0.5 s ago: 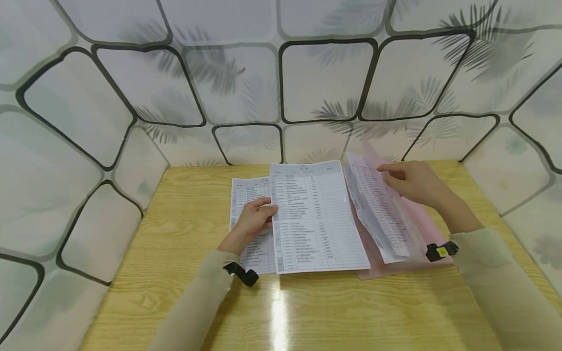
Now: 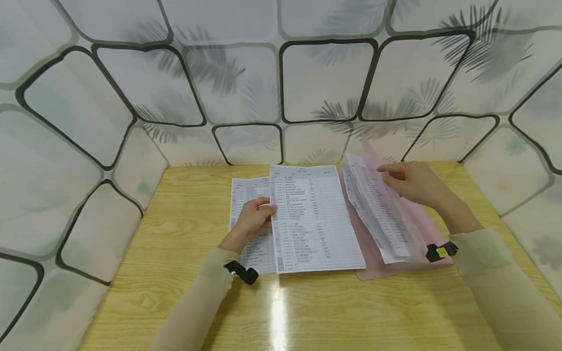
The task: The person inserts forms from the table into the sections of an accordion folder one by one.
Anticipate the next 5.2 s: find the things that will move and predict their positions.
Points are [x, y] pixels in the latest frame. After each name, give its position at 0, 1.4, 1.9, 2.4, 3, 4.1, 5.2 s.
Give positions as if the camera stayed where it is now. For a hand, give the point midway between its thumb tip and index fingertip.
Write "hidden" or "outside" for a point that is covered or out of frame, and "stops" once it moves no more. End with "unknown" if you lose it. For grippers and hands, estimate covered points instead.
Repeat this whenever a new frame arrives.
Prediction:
white printed form: [312, 216] [329, 215] [333, 215] [327, 217] [335, 217] [341, 214] [356, 213]
left hand: [275, 202] [292, 201] [294, 201] [289, 203] [297, 201] [304, 201] [321, 201]

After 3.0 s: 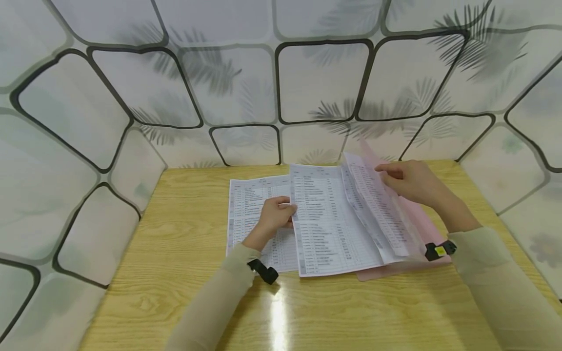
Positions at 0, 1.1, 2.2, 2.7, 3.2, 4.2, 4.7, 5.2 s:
white printed form: [333, 217] [339, 214] [354, 213] [359, 212] [364, 213] [367, 212] stops
left hand: [295, 202] [302, 201] [319, 201] [327, 201] [332, 200] [342, 201] stops

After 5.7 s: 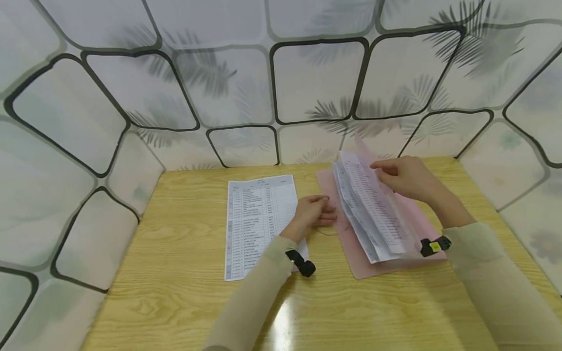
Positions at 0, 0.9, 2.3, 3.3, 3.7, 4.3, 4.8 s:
left hand: [329, 198] [274, 196] [221, 207] [229, 214] [227, 213] [229, 208] [233, 207]

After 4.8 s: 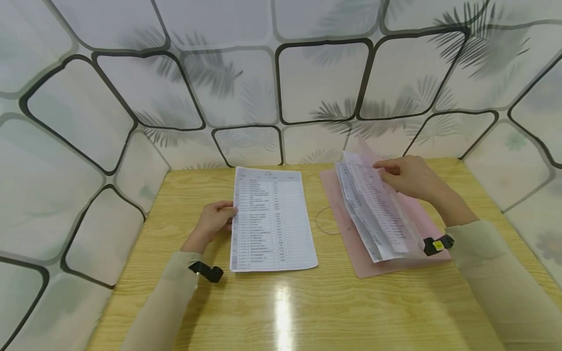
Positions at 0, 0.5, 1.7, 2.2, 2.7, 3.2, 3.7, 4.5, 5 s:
white printed form: [271, 218] [282, 218] [306, 220] [312, 217] [313, 217] [316, 215] [323, 215] [329, 218] [334, 216]
left hand: [237, 206] [248, 204] [270, 203] [276, 203] [278, 204] [279, 204] [284, 205] [291, 208] [295, 207]

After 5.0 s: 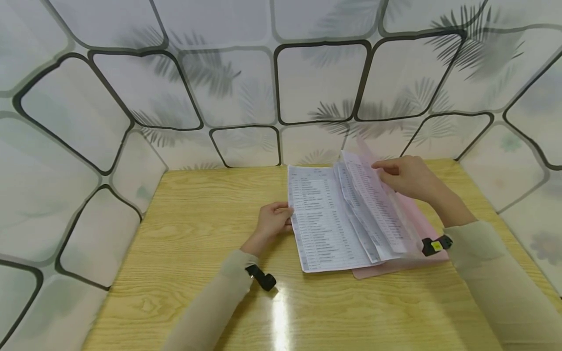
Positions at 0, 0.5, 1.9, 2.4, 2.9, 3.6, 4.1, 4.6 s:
white printed form: [332, 216] [339, 216] [347, 213] [354, 212] [357, 212] [361, 212] [363, 213] [367, 214]
left hand: [293, 207] [300, 207] [308, 204] [317, 204] [321, 203] [326, 203] [330, 204] [339, 205]

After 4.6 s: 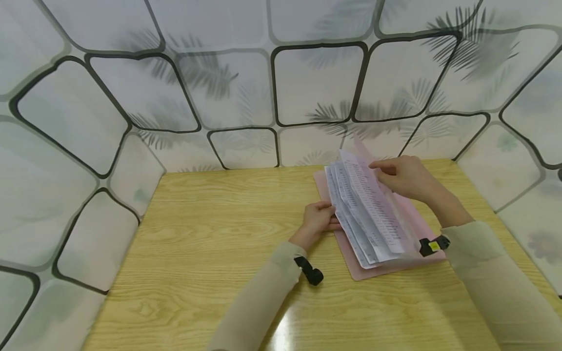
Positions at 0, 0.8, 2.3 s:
pink accordion folder: [382, 213] [383, 212] [370, 214]
left hand: [337, 206] [345, 206] [294, 194]
right hand: [373, 170] [374, 170] [347, 185]

